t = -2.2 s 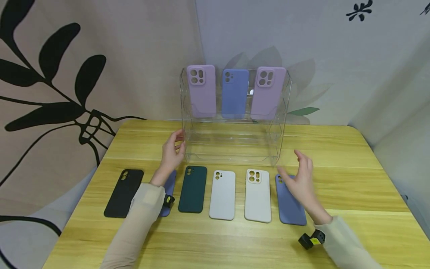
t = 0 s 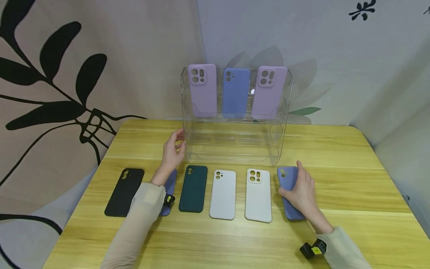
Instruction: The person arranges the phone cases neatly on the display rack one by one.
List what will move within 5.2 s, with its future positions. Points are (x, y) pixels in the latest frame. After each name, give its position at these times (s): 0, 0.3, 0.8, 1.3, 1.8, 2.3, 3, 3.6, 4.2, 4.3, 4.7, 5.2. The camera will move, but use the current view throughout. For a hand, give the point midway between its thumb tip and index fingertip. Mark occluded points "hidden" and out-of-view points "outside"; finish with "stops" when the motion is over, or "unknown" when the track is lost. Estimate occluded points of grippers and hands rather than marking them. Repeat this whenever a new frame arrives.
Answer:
blue phone case: (291, 194) (289, 188) (282, 180) (269, 167) (254, 153) (231, 131) (214, 109) (208, 112) (203, 118) stops
right hand: (286, 174) (283, 169) (277, 162) (266, 151) (249, 138) (227, 117) (211, 96) (206, 101) (199, 106) (198, 106) (197, 106) (202, 109)

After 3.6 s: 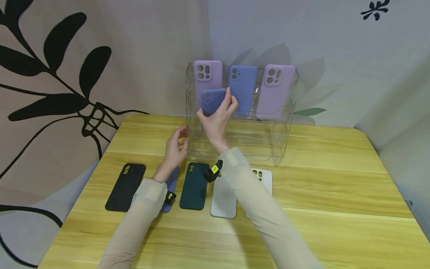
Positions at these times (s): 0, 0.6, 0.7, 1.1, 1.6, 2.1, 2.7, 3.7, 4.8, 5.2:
blue phone case: (213, 110) (207, 116) stops
right hand: (211, 98) (204, 103) (203, 103) (201, 103) (207, 107) (217, 120) (231, 136) (254, 169) (255, 176) (255, 176)

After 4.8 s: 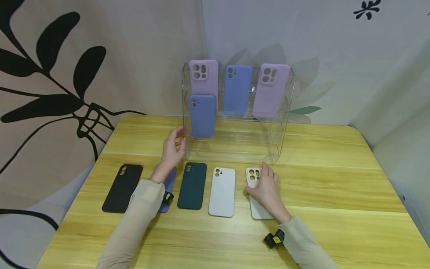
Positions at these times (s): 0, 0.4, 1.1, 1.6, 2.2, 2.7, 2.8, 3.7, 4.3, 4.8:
white phone case with large camera cutout: (259, 194) (261, 193) (261, 179) (258, 164) (252, 142) (244, 120) (243, 117) (235, 108) (233, 114) (234, 114)
right hand: (252, 175) (253, 175) (254, 162) (253, 147) (248, 126) (240, 105) (239, 101) (233, 95) (228, 100) (229, 104)

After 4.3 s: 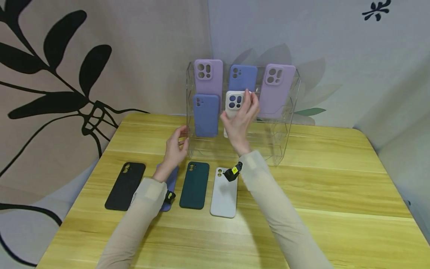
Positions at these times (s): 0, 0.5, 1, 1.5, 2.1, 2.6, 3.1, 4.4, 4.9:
left hand: (184, 132) (184, 132) (184, 133) (184, 133) (184, 133) (179, 139) (145, 153) (130, 171) (131, 166)
right hand: (233, 101) (233, 104) (249, 109) (271, 117) (284, 129) (283, 133) stops

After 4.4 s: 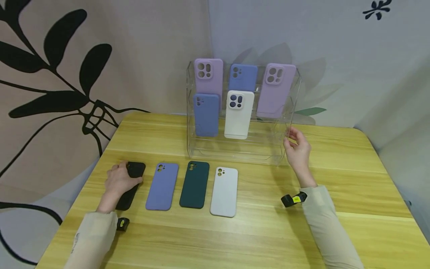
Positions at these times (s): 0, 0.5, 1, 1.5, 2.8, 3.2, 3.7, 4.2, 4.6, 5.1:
black phone case: (128, 186) (131, 181) (138, 175) (151, 162) (204, 141) (227, 136) (257, 120) (273, 108) (274, 112) (273, 117)
left hand: (130, 170) (131, 165) (136, 160) (151, 146) (205, 127) (227, 121) (254, 103) (271, 92) (271, 97) (272, 102)

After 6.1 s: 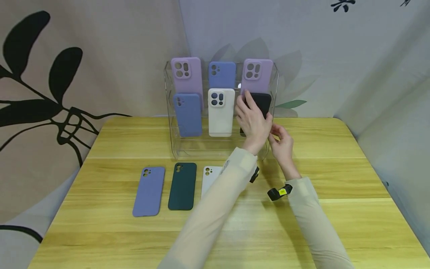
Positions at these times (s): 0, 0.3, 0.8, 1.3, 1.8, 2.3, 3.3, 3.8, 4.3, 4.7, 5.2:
left hand: (253, 100) (253, 99) (246, 105) (240, 118) (224, 132) (204, 146) (160, 161) (153, 168) stops

